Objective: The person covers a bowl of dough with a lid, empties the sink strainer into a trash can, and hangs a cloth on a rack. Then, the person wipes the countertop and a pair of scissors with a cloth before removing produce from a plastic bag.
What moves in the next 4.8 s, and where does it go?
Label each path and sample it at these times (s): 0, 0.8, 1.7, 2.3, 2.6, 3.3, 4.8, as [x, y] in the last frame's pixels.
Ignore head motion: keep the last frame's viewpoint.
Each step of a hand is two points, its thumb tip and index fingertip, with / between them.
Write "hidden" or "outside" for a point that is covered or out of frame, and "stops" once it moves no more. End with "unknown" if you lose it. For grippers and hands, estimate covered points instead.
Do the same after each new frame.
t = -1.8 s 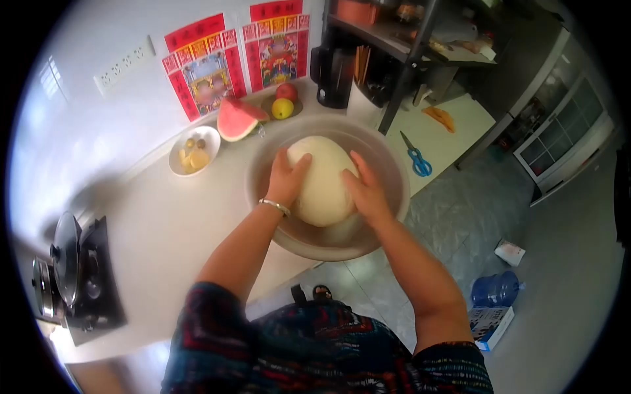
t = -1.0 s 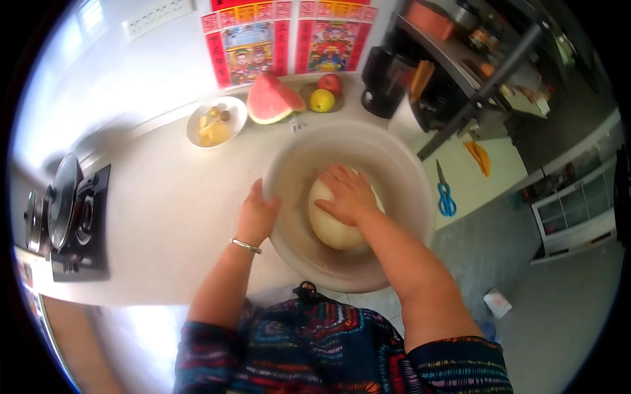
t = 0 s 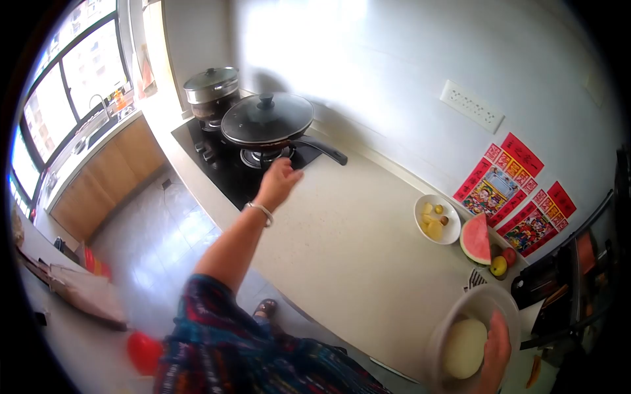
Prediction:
ball of dough: [463, 347] [463, 347] [463, 347] [463, 347] [463, 347] [457, 349] [156, 250]
large beige plastic basin: [473, 340] [473, 340] [473, 340] [473, 340] [473, 340] [469, 349] [153, 249]
glass lid with black knob: [266, 116] [273, 121] [437, 208] [480, 347] [481, 353] [472, 346] [149, 244]
left hand: [301, 173]/[288, 163] [273, 101]/[268, 96] [449, 160]/[454, 145] [500, 345]/[507, 334] [501, 349]/[508, 338] [460, 305]/[445, 295] [115, 244]/[122, 252]
right hand: [486, 340]/[492, 322] [368, 293]/[372, 286] outside/[434, 385] outside outside [489, 357]/[492, 351] [184, 230]/[189, 231]

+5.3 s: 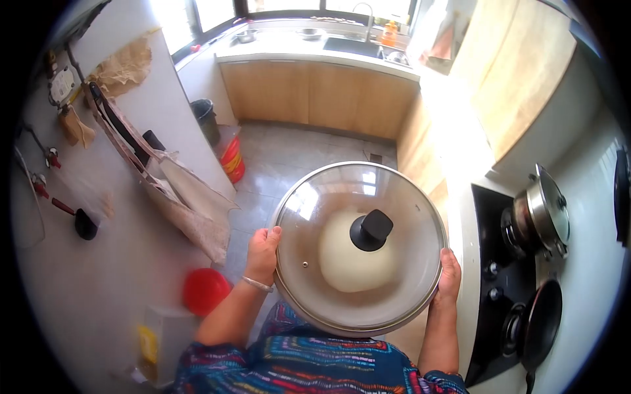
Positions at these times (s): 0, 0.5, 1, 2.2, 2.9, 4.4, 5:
ball of dough: [357, 253] [348, 149] [318, 81] [276, 36] [274, 30] [263, 29] [259, 29]
large beige plastic basin: [359, 251] [351, 144] [318, 78] [277, 36] [276, 30] [263, 30] [258, 31]
glass lid with black knob: [360, 245] [346, 128] [317, 70] [276, 31] [274, 25] [263, 25] [259, 25]
left hand: [276, 225]/[282, 234] [299, 125]/[302, 133] [274, 74]/[277, 77] [252, 32]/[254, 34] [257, 26]/[258, 28] [230, 47]/[233, 50] [233, 46]/[235, 49]
right hand: [446, 249]/[436, 247] [421, 149]/[411, 151] [365, 67]/[361, 72] [304, 27]/[303, 30] [302, 23]/[302, 26] [282, 23]/[281, 26] [274, 24]/[276, 28]

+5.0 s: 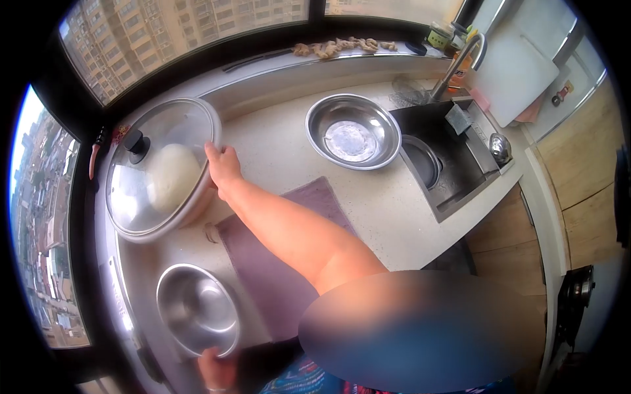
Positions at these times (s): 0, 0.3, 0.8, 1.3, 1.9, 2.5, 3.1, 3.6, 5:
small deep steel bowl: [198, 310] [214, 288] [333, 220] [359, 126] [352, 124] stops
perforated metal sink strainer: hidden hidden [436, 164] [436, 164] [436, 164] [436, 164] [436, 164] [436, 164] [474, 140]
left hand: [212, 349]/[213, 335] [221, 331]/[224, 313] [335, 268]/[335, 254] [349, 162]/[354, 164] [330, 139]/[325, 150] [348, 208]/[345, 213] [335, 225]/[336, 240] [338, 222]/[336, 238] [430, 164]/[427, 169]
right hand: [212, 142]/[221, 146] [293, 187]/[290, 179] [466, 176]/[462, 170] [486, 177]/[482, 174] [501, 208]/[499, 205] [503, 195]/[500, 191] [457, 162]/[456, 162] [449, 160]/[446, 157] [474, 136]/[473, 140]

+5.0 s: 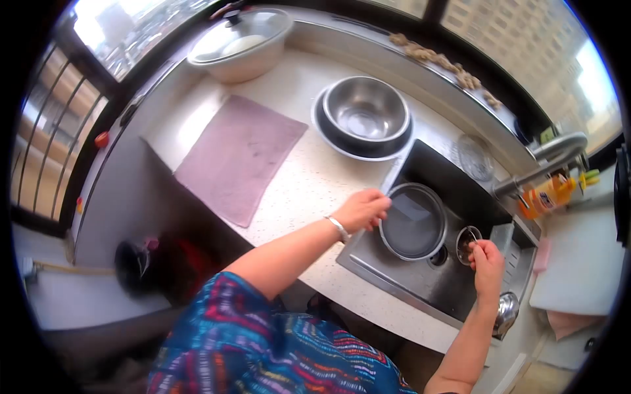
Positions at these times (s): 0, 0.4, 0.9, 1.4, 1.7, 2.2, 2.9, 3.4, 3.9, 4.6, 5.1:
perforated metal sink strainer: [468, 245] [296, 252] [98, 264] [134, 270] [119, 266] [133, 271] [120, 268] [110, 267] [114, 271] [120, 280] [129, 273]
left hand: [387, 201]/[385, 207] [280, 228]/[313, 221] [90, 271]/[91, 256] [132, 271]/[124, 264] [120, 269]/[109, 258] [130, 274]/[121, 265] [107, 272]/[112, 265] [97, 273]/[100, 265] [102, 275]/[107, 271] [120, 269]/[129, 270] [125, 269]/[139, 267]
right hand: [476, 246]/[471, 248] [320, 249]/[317, 250] [160, 270]/[159, 266] [129, 272]/[131, 268] [127, 273]/[129, 268] [117, 276]/[117, 272] [116, 272]/[117, 269] [122, 270]/[122, 267] [122, 268]/[116, 262] [123, 292]/[113, 264] [129, 286]/[121, 259]

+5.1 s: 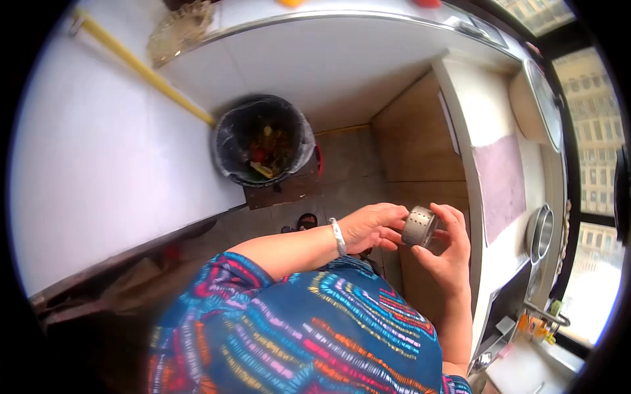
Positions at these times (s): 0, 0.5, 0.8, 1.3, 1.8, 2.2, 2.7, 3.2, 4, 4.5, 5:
perforated metal sink strainer: [419, 227] [507, 319] [497, 330] [473, 312] [485, 311] hidden hidden hidden hidden hidden hidden
left hand: [402, 209]/[410, 215] [484, 246]/[479, 234] [502, 219]/[508, 201] [492, 209]/[501, 194] [497, 218]/[503, 199] [499, 226]/[505, 200] [489, 164]/[492, 142] [488, 140]/[491, 136] [275, 107]/[277, 112] [261, 121]/[272, 116] [259, 125]/[259, 116]
right hand: [416, 250]/[434, 207] [504, 322]/[517, 317] [501, 329]/[501, 332] [479, 311]/[478, 315] [501, 311]/[503, 310] [504, 263]/[511, 254] [476, 244]/[497, 224] stops

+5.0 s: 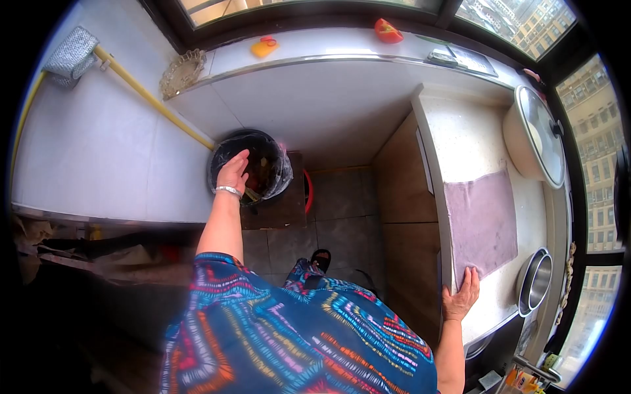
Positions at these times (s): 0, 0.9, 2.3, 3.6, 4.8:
left hand: [241, 158]/[245, 150] [236, 159]/[236, 159] [277, 124]/[279, 125] [272, 126]/[271, 119] [238, 175]/[236, 170]

